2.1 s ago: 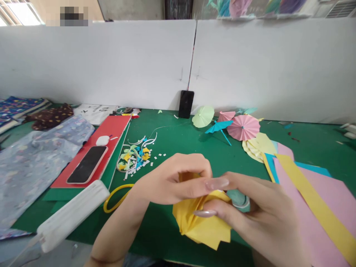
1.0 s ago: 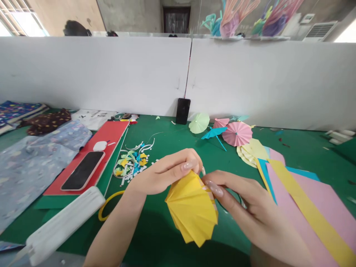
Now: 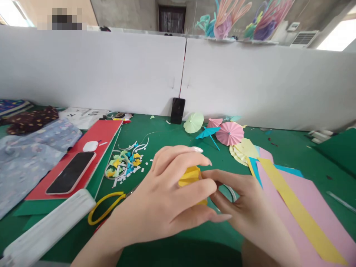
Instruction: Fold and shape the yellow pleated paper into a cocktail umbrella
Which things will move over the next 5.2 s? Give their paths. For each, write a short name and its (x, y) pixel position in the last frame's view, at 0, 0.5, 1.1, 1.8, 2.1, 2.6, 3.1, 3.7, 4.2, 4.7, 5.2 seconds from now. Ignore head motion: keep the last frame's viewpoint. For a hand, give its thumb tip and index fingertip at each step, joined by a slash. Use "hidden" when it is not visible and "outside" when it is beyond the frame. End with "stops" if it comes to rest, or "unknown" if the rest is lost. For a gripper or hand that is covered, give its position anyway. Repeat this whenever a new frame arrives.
yellow pleated paper canopy: (192, 182) (195, 201) (191, 206) (189, 209) (189, 217) (190, 215) (187, 214) (181, 207) (183, 210) (187, 214) (186, 220)
left hand: (207, 202)/(209, 190) (205, 200)/(198, 190) (172, 183)/(180, 177) (170, 176)/(177, 167) (163, 180)/(173, 182) (176, 193)/(176, 194) (169, 195)/(172, 191) (168, 182)/(169, 186) (161, 192)/(166, 190) (164, 196)/(165, 196) (172, 196)/(168, 199)
right hand: (205, 182)/(194, 189) (205, 184)/(193, 191) (202, 176)/(197, 180) (189, 179)/(187, 184) (188, 184)/(189, 193) (188, 190)/(188, 203) (187, 185)/(184, 194) (189, 179)/(189, 191) (194, 189)/(187, 199) (196, 194)/(189, 205) (195, 198)/(186, 208)

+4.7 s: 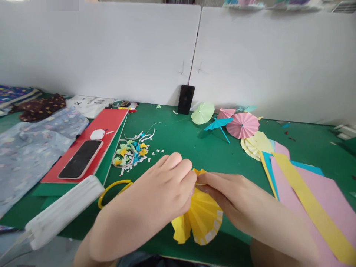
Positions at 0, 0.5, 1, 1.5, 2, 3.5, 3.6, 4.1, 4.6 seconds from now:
yellow pleated paper canopy: (199, 209) (197, 215) (199, 224) (203, 221) (203, 213) (201, 211) (201, 211) (201, 212) (196, 198)
left hand: (174, 188)/(174, 188) (183, 190)/(178, 192) (188, 191)/(180, 202) (190, 197)/(181, 206) (184, 193)/(184, 207) (183, 185)/(184, 193) (185, 187)/(185, 193) (184, 185)/(183, 194) (156, 148)/(156, 153)
right hand: (208, 188)/(201, 200) (208, 193)/(198, 202) (212, 197)/(196, 204) (212, 197)/(199, 209) (211, 194)/(202, 207) (214, 192)/(197, 199) (212, 191)/(195, 200) (210, 193)/(197, 203) (207, 179)/(200, 190)

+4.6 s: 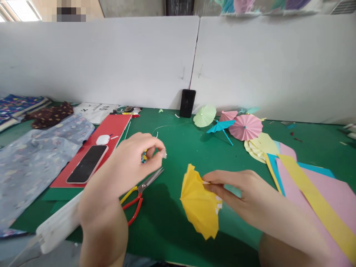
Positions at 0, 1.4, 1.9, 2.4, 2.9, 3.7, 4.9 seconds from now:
yellow pleated paper canopy: (200, 202) (205, 224) (207, 217) (209, 219) (211, 221) (201, 198) (196, 196)
left hand: (159, 152)/(160, 157) (183, 181)/(183, 192) (183, 186)/(183, 198) (183, 187)/(183, 201) (185, 188)/(185, 201) (154, 142)/(144, 149) (198, 189)/(184, 186)
right hand: (211, 182)/(203, 193) (202, 178)/(197, 189) (210, 190)/(198, 195) (212, 189)/(199, 196) (212, 189)/(203, 197) (212, 174)/(206, 183) (224, 181)/(224, 181)

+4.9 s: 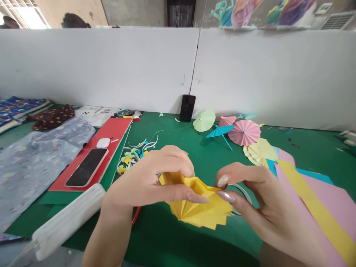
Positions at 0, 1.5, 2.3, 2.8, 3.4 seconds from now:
yellow pleated paper canopy: (196, 202) (205, 200) (193, 186) (196, 182) (198, 187)
left hand: (198, 194)/(184, 192) (204, 175)/(188, 179) (184, 152)/(180, 168) (183, 146)/(179, 163) (180, 137)/(178, 157)
right hand: (223, 188)/(223, 187) (213, 181)/(219, 185) (202, 161)/(197, 170) (197, 163)/(195, 172) (219, 166)/(194, 173)

